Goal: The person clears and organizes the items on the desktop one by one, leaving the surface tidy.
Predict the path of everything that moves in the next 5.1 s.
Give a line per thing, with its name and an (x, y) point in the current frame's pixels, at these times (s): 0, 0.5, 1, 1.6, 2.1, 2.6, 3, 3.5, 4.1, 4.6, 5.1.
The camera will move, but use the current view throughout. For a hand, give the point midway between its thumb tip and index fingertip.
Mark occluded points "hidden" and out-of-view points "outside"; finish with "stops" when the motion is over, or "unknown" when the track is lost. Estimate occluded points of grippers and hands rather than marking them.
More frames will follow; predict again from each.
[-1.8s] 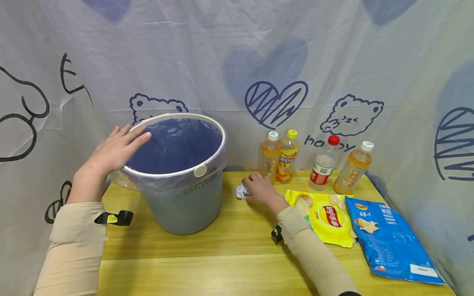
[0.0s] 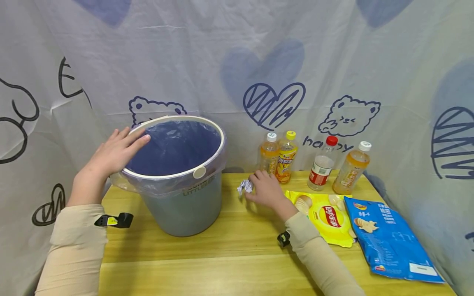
crumpled white paper ball: (245, 187) (247, 181) (250, 174) (250, 165) (251, 157) (250, 148) (247, 141) (236, 134) (219, 129) (209, 130) (202, 130)
right hand: (245, 184) (248, 179) (251, 173) (251, 165) (252, 157) (252, 149) (248, 142) (238, 135) (223, 131) (213, 131) (206, 131)

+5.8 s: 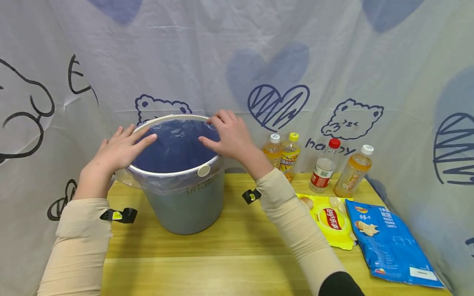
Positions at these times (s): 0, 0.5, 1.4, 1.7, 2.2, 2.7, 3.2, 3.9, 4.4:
right hand: (206, 134) (215, 135) (239, 147) (243, 155) (248, 167) (251, 175) (257, 178) (262, 183) (264, 186)

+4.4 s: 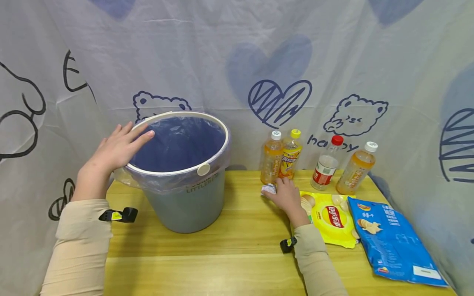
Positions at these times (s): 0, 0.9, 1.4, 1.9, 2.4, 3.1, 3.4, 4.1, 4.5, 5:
crumpled white paper ball: (269, 190) (268, 190) (268, 192) (269, 196) (267, 198) (266, 195) (266, 192) (267, 183) (265, 174) (263, 165)
right hand: (266, 184) (264, 188) (265, 190) (266, 193) (265, 197) (264, 194) (264, 191) (264, 179) (264, 173) (262, 164)

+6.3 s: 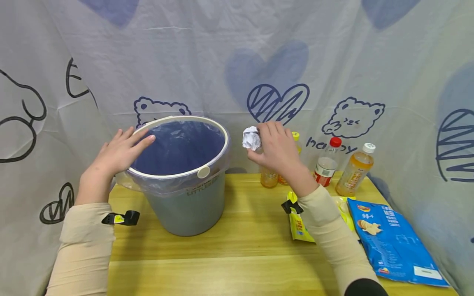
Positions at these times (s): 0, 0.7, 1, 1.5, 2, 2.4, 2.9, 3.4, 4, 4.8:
crumpled white paper ball: (251, 138) (236, 128) (228, 127) (218, 129) (209, 132) (204, 133) hidden hidden hidden hidden
right hand: (251, 140) (237, 129) (230, 129) (220, 130) (211, 134) (206, 135) (205, 135) (211, 137) (225, 143) (241, 160)

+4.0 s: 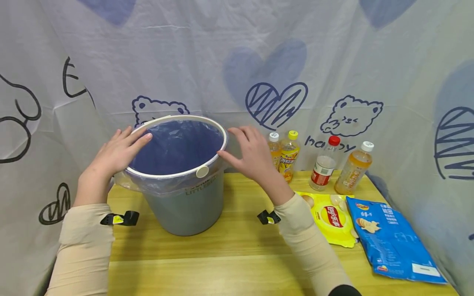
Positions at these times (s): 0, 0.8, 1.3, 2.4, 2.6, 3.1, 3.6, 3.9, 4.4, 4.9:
right hand: (223, 142) (239, 159) (253, 170) (291, 192) (300, 193) (334, 197) (350, 201) (358, 201) (366, 207) (365, 204)

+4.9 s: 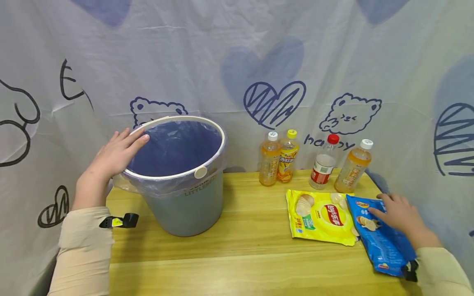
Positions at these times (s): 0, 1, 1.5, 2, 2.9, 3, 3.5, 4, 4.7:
blue chip bag: (390, 238) (390, 238) (388, 238) (385, 241) (379, 233) (378, 232) (367, 223) (349, 212) (334, 197)
right hand: (365, 202) (352, 201) (350, 203) (351, 205) (342, 192) (340, 191) (330, 186) (320, 180) (309, 168)

